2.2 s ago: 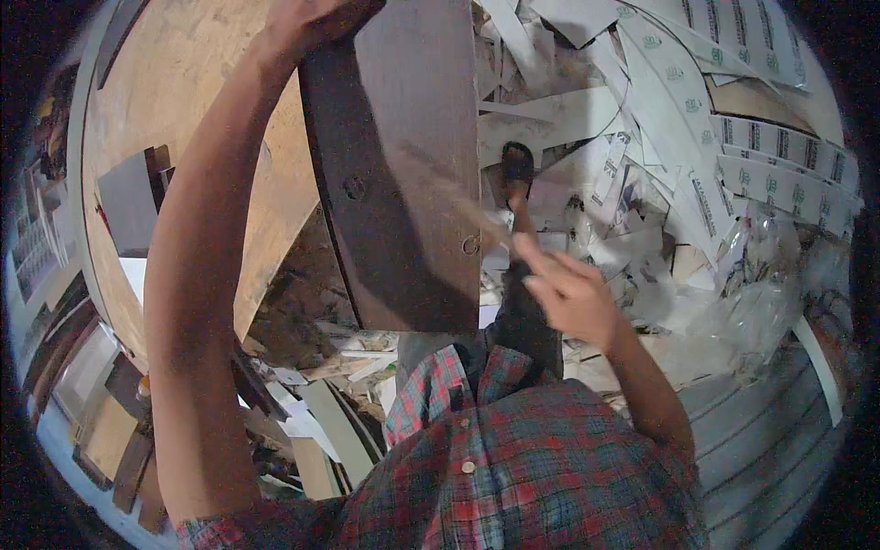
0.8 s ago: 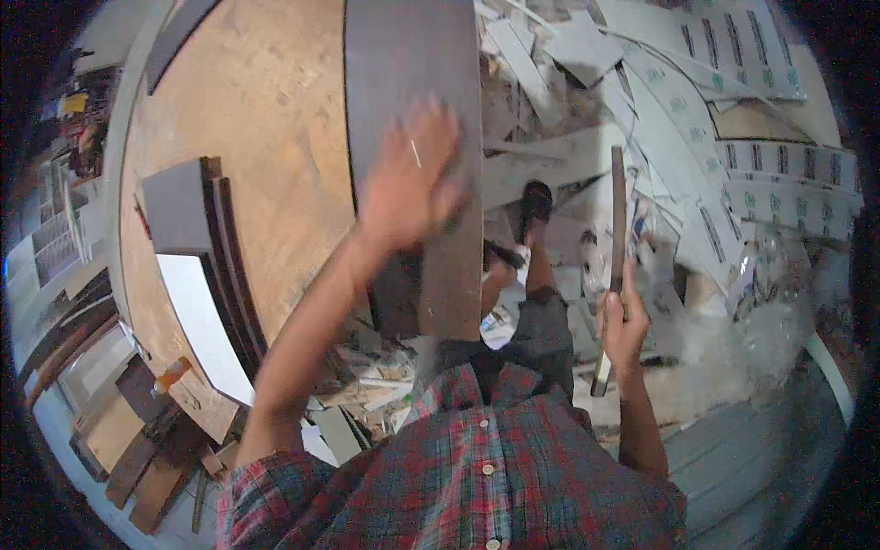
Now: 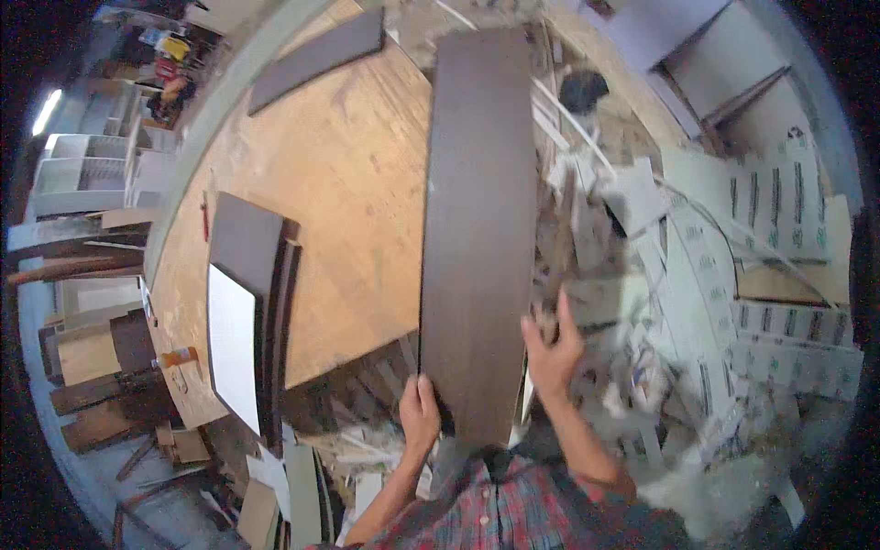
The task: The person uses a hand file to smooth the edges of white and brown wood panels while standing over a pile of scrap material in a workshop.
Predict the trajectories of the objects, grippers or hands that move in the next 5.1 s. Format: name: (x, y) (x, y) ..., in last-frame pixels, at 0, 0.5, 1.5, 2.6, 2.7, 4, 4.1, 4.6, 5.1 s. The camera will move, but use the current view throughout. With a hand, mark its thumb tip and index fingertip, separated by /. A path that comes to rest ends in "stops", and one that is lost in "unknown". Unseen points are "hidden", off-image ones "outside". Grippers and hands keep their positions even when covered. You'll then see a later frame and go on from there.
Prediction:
long dark brown wood panel: (478, 213) (491, 235) (501, 264) (494, 291) (491, 292) (491, 295) (488, 293) (495, 291) (480, 194)
long metal hand file: (553, 296) (569, 267) (582, 307) (553, 374) (544, 367) (545, 388) (534, 390) (539, 391) (642, 347)
left hand: (422, 379)/(427, 385) (461, 341)/(436, 300) (503, 168)/(490, 124) (495, 160)/(486, 122) (495, 163)/(487, 123) (494, 163)/(495, 129) (492, 163)/(495, 125) (498, 166)/(503, 129) (539, 382)/(540, 338)
right hand: (525, 321)/(559, 289) (559, 285)/(574, 240) (603, 349)/(594, 312) (585, 408)/(577, 375) (577, 409)/(568, 376) (564, 421)/(556, 390) (566, 419)/(559, 388) (564, 420)/(555, 387) (627, 371)/(643, 345)

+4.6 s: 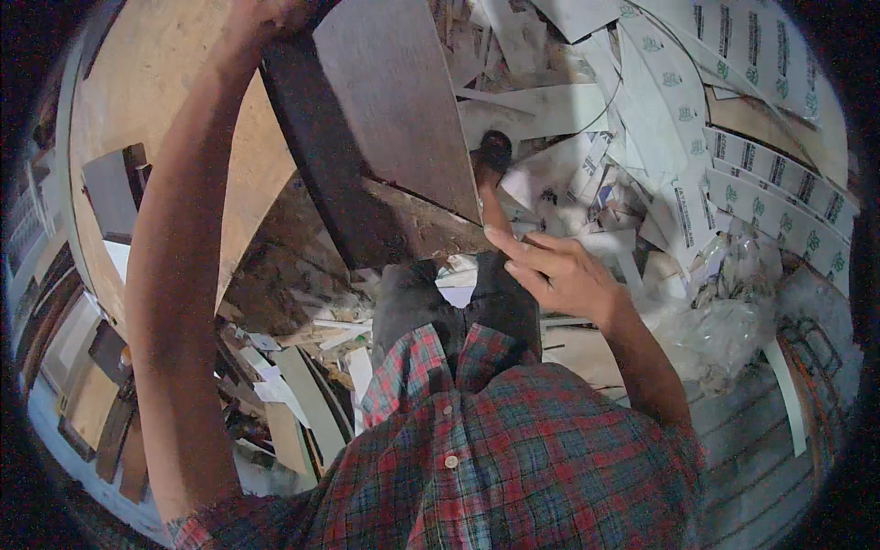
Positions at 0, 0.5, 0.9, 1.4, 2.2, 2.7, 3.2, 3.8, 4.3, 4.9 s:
long dark brown wood panel: (377, 110) outside outside (320, 30) (315, 87) (323, 62) (330, 48) outside (368, 6) (315, 41)
long metal hand file: (474, 234) (613, 160) (481, 19) (463, 46) outside outside outside (714, 74) (603, 167) (533, 252)
left hand: outside (471, 221)/(455, 157) (411, 242)/(402, 234) (356, 243)/(374, 244) (302, 296)/(314, 291) (350, 216)/(361, 200) (309, 228)/(316, 214) (219, 29)/(238, 17) (220, 12)/(228, 22) (246, 4)/(200, 30)
right hand: (519, 269)/(496, 225) (597, 193)/(614, 158) (462, 29)/(474, 12) (450, 57)/(461, 46) unknown

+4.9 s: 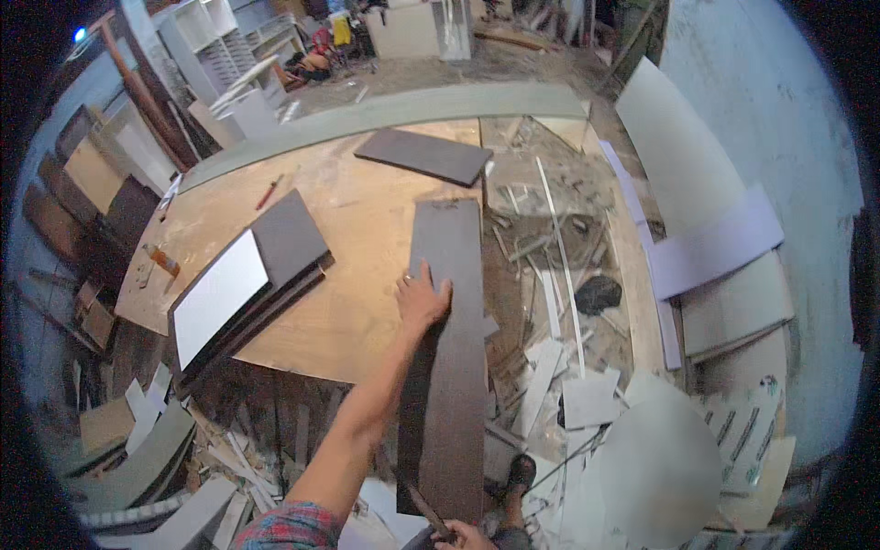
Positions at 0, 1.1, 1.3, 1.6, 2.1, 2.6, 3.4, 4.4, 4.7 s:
long dark brown wood panel: (448, 344) (426, 372) (439, 357) (443, 354) (435, 324) (450, 300) (471, 313) stops
long metal hand file: (440, 525) (516, 474) (489, 462) (474, 437) (535, 362) (563, 254) (539, 260) (535, 244) (540, 240)
left hand: (446, 284)/(420, 262) (384, 439)/(378, 434) (394, 444)/(388, 445) (376, 433)/(369, 435) (347, 389)/(331, 377) (446, 264)/(430, 259) (460, 303)/(443, 277) (459, 304)/(442, 279) (462, 296)/(441, 274)
right hand: (434, 544)/(437, 525) (494, 497)/(498, 487) (475, 465)/(483, 453) (452, 457)/(461, 443) (549, 386)/(543, 360) (566, 268)/(560, 259) (571, 258)/(541, 248) (564, 249)/(533, 242) (565, 239)/(543, 230)

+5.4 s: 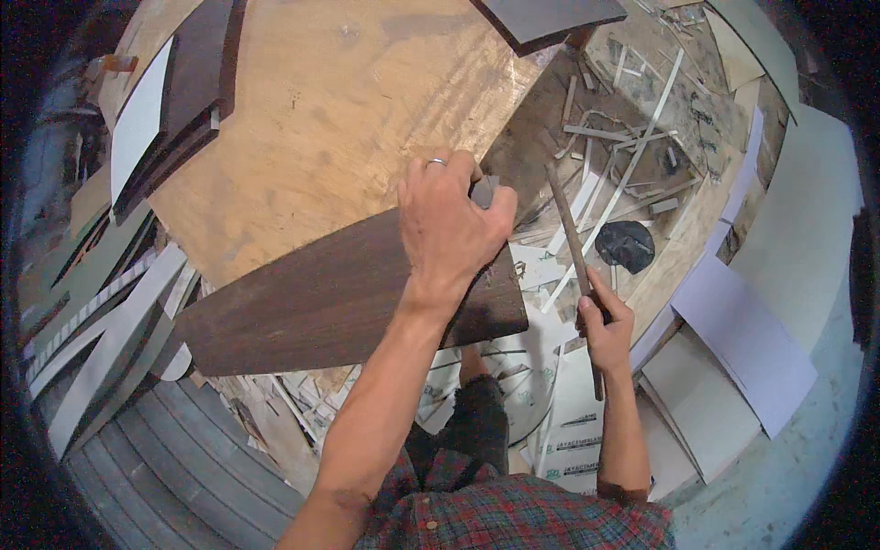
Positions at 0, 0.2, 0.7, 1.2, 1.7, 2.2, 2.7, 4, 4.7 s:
long dark brown wood panel: (357, 296) (353, 290) (345, 302) (345, 299) (363, 283) (377, 284) (361, 290) (369, 297) (372, 296)
long metal hand file: (583, 279) (588, 288) (597, 290) (546, 181) (509, 183) (497, 164) (622, 324) (510, 273) (547, 271)
left hand: (495, 188)/(473, 184) (488, 178)/(473, 181) (496, 209)/(468, 163) (489, 202)/(474, 172) (499, 237)/(481, 177) (462, 220)/(446, 185) (519, 266)/(457, 176) (382, 249)/(369, 188) (380, 242)/(369, 184)
right hand: (583, 302)/(587, 269) (588, 312)/(593, 279) (583, 306)/(592, 276) (527, 197)/(521, 174) (494, 197)/(474, 190) (481, 165)/(464, 176) (617, 321)/(611, 320) (571, 301)/(526, 266) (578, 304)/(542, 267)

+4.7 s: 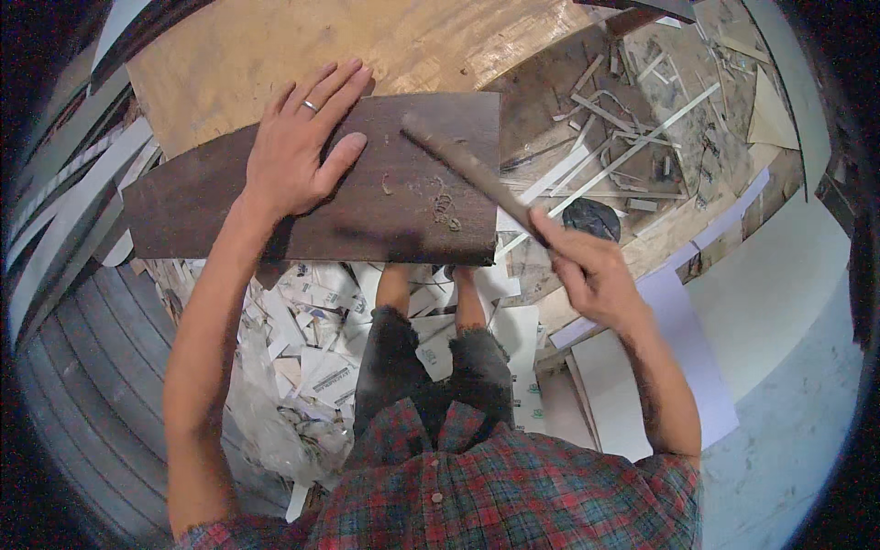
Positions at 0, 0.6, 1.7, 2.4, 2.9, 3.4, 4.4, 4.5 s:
long dark brown wood panel: (330, 192) (333, 185) (332, 185) (332, 182) (332, 181) (324, 183) (373, 165) (370, 163)
long metal hand file: (523, 216) (474, 230) (451, 239) (558, 256) (542, 275) (540, 273) (454, 188) (450, 186)
left hand: (355, 137)/(363, 73) (351, 134)/(358, 69) (344, 129)/(353, 68) (445, 270)/(464, 219) (433, 253)/(450, 227) (441, 273)/(448, 252) (392, 119)/(391, 61) (391, 117)/(389, 59)
right hand: (544, 259)/(519, 209) (524, 273)/(496, 226) (502, 283)/(473, 233) (544, 285)/(562, 234) (528, 303)/(549, 253) (529, 304)/(545, 259) (412, 237)/(448, 195) (410, 236)/(443, 194)

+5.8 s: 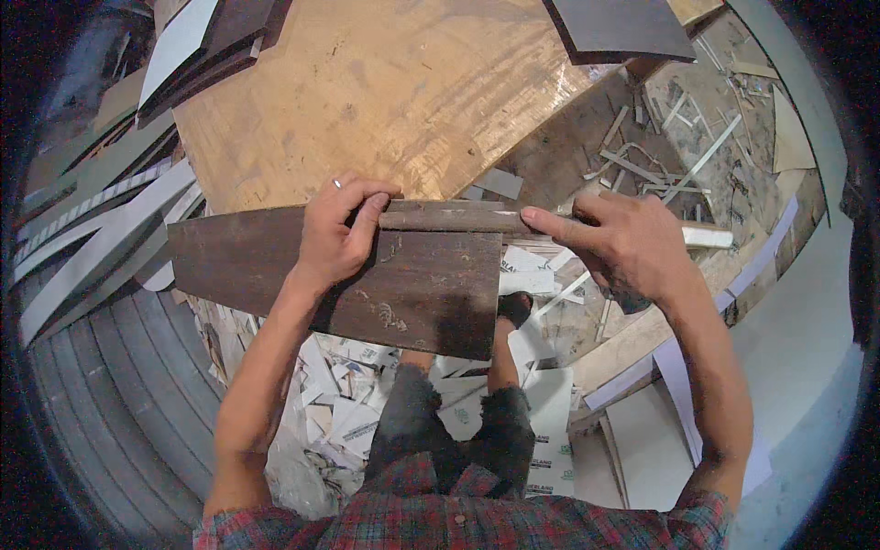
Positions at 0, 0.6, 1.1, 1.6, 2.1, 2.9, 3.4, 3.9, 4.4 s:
long dark brown wood panel: (351, 275) (346, 273) (346, 272) (348, 277) (350, 273) (360, 268) (348, 271) (333, 275) (331, 258)
long metal hand file: (529, 221) (543, 269) (497, 220) (535, 237) (536, 229) (653, 250) (578, 357) (548, 422) (435, 413)
left hand: (386, 200)/(393, 193) (347, 187)/(369, 166) (348, 187)/(370, 164) (342, 188)/(366, 169) (345, 183)/(370, 163) (467, 226)/(440, 176) (454, 165)/(446, 174) (465, 195)/(464, 143) (378, 312)/(422, 302)
right hand: (596, 261)/(534, 226) (599, 277)/(533, 251) (554, 241)/(485, 220) (583, 243)/(519, 219) (591, 245)/(528, 217) (650, 276)/(651, 242) (581, 365)/(583, 344) (564, 399)/(574, 380) (448, 416)/(461, 398)

